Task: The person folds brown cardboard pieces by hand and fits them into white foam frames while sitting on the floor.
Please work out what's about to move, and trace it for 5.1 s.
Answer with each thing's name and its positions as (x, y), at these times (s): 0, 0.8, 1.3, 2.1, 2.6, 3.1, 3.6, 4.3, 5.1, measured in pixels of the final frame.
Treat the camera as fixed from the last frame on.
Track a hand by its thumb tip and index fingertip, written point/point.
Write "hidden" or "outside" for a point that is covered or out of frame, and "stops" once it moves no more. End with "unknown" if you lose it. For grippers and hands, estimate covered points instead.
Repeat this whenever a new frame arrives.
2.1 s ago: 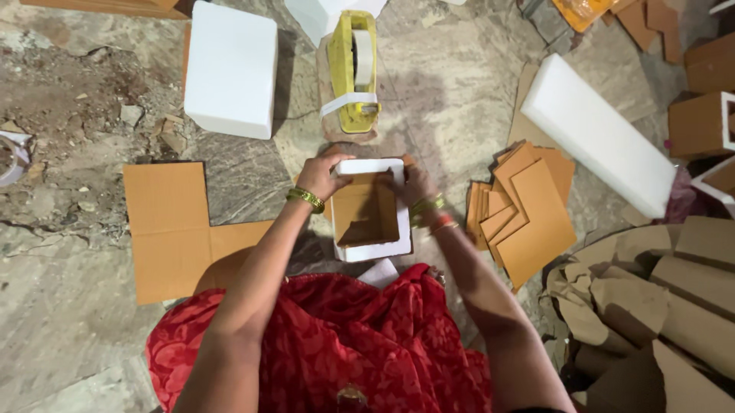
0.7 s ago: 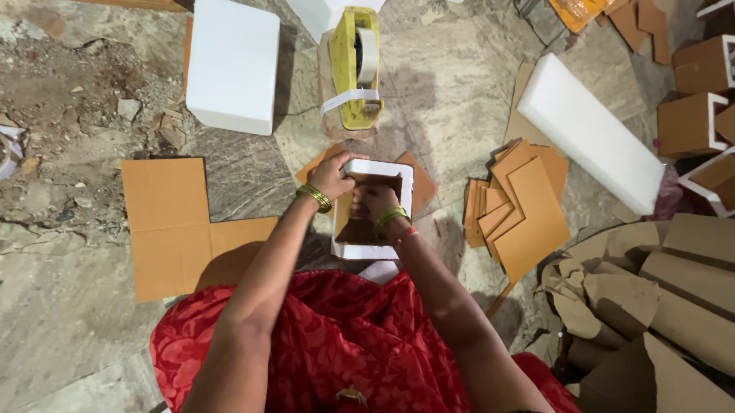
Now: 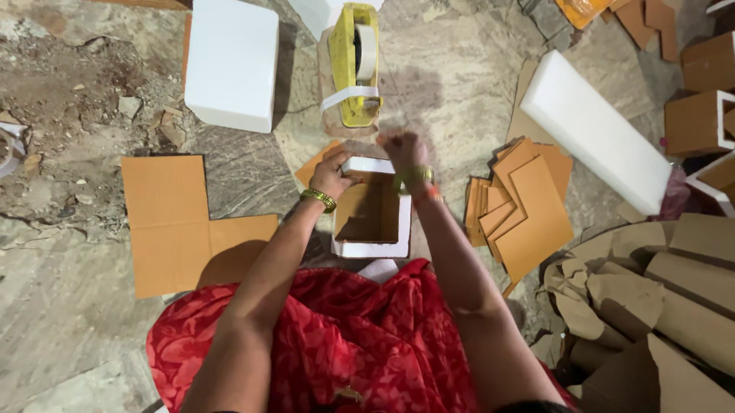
white foam frame with brown cardboard panels: (371, 209) (369, 217) (369, 222) (374, 205) (357, 204) (354, 205) (348, 207) (350, 202) (354, 207)
left hand: (361, 181)/(358, 160) (362, 186)/(354, 165) (368, 195)/(360, 168) (368, 185)/(358, 169) (356, 179)/(360, 163) (355, 184)/(358, 161) stops
right hand: (381, 144)/(383, 144) (351, 145)/(355, 147) (362, 157)/(372, 153) (403, 199)/(412, 166) (383, 176)/(382, 160) (365, 84)/(369, 94) (384, 194)/(380, 192) (358, 188)/(356, 183) (366, 117)/(360, 118)

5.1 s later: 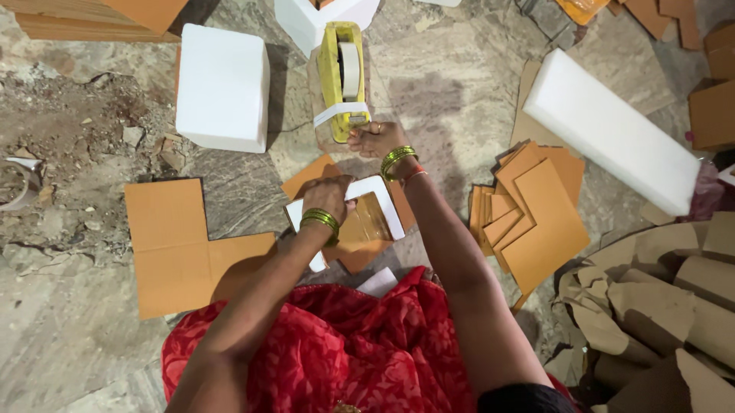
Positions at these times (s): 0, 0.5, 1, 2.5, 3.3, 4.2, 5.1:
white foam frame with brown cardboard panels: (348, 223) (347, 235) (347, 246) (378, 232) (352, 228) (363, 213) (362, 219)
left hand: (353, 203)/(352, 179) (358, 219)/(350, 195) (363, 235)/(367, 213) (371, 254)/(378, 227) (336, 188)/(335, 174) (349, 177)/(342, 162) (365, 185)/(344, 165)
right hand: (357, 132)/(352, 133) (359, 192)/(368, 188) (378, 204)/(383, 203) (427, 204)/(431, 206) (478, 218)/(482, 218) (371, 129)/(374, 135) (379, 159)/(384, 158)

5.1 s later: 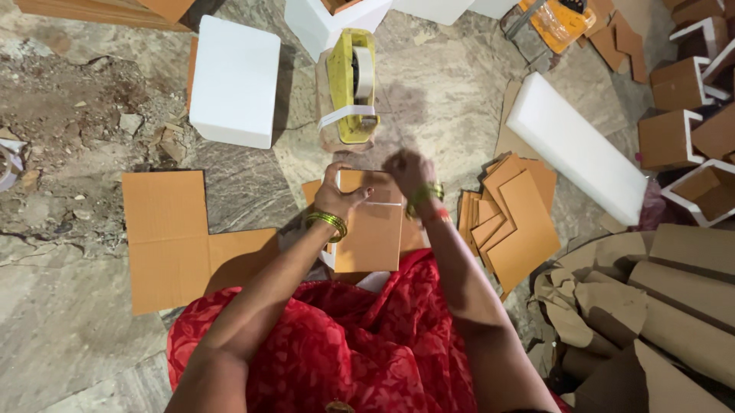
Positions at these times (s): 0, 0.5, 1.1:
white foam frame with brown cardboard panels: (365, 221) (368, 225) (386, 243)
left hand: (370, 188)/(350, 168) (371, 193)/(352, 173) (394, 243)/(383, 210)
right hand: (384, 165)/(387, 164) (369, 142)/(365, 139) (392, 191)/(393, 187)

